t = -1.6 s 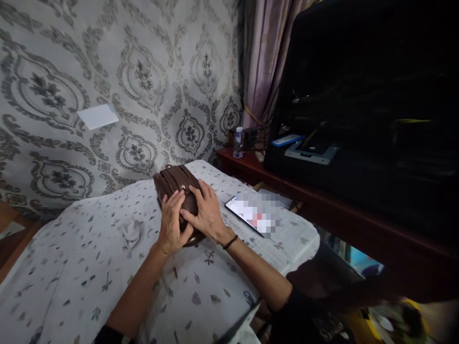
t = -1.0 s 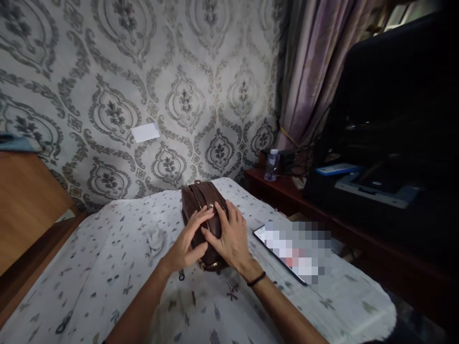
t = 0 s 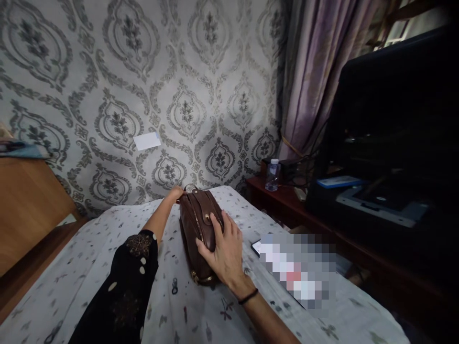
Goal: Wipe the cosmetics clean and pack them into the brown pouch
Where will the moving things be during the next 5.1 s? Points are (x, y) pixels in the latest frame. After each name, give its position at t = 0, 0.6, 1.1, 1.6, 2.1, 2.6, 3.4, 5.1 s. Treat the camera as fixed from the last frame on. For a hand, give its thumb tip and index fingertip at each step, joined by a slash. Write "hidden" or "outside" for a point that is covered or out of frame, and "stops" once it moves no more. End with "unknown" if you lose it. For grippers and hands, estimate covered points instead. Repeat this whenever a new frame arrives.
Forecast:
left hand: (189, 190)/(186, 190) (192, 188)/(190, 188) (202, 184)/(200, 184) unknown

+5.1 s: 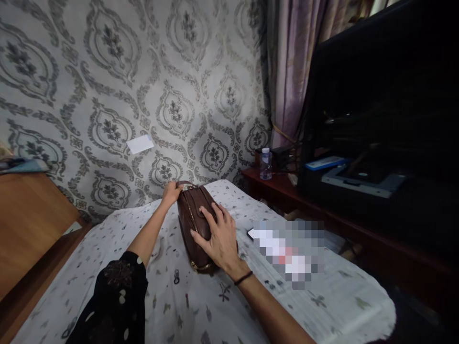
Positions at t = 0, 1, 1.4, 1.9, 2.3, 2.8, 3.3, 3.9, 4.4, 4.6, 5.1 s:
right hand: (193, 230)/(201, 208) (197, 231)/(206, 212) (198, 231)/(206, 212) (197, 230)/(206, 210) (198, 229)/(205, 210) (197, 228)/(206, 208) (204, 227)/(208, 209) (202, 228)/(207, 210) (200, 229)/(206, 210) (199, 231)/(207, 212) (198, 233)/(204, 216)

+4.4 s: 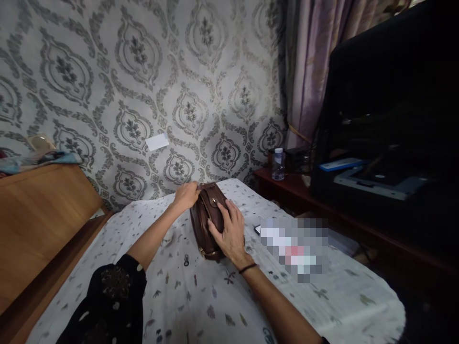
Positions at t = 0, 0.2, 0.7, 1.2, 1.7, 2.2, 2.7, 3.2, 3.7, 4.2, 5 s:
left hand: (199, 190)/(198, 190) (201, 188)/(204, 185) (212, 180)/(211, 185) (213, 182)/(214, 187) (198, 189)/(193, 193) (201, 192)/(197, 197) (215, 184)/(215, 187) (215, 183)/(214, 187) (220, 187)/(215, 193) (217, 201)/(219, 194) (202, 187)/(197, 193)
right hand: (210, 219)/(217, 203) (209, 221)/(217, 204) (209, 223)/(215, 208) (211, 222)/(216, 207) (213, 225)/(219, 209) (214, 226)/(219, 209) (211, 231)/(215, 213) (216, 229)/(219, 211) (214, 229)/(217, 212) (226, 222)/(222, 208) (219, 225)/(222, 207)

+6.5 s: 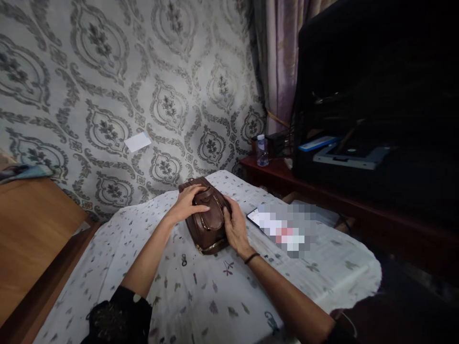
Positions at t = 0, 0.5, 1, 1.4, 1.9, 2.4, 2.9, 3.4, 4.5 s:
left hand: (209, 207)/(207, 189) (208, 208)/(208, 190) (209, 208)/(209, 190) (212, 192)/(212, 183) (208, 185)/(205, 189) (210, 185)/(208, 190) (193, 195)/(191, 199) (193, 198)/(189, 203) (209, 186)/(207, 190)
right hand: (225, 208)/(223, 196) (221, 210)/(225, 191) (223, 208)/(227, 194) (213, 217)/(216, 204) (206, 221)/(211, 204) (206, 221)/(211, 204) (208, 222)/(212, 204) (209, 223)/(212, 203) (212, 220)/(213, 209)

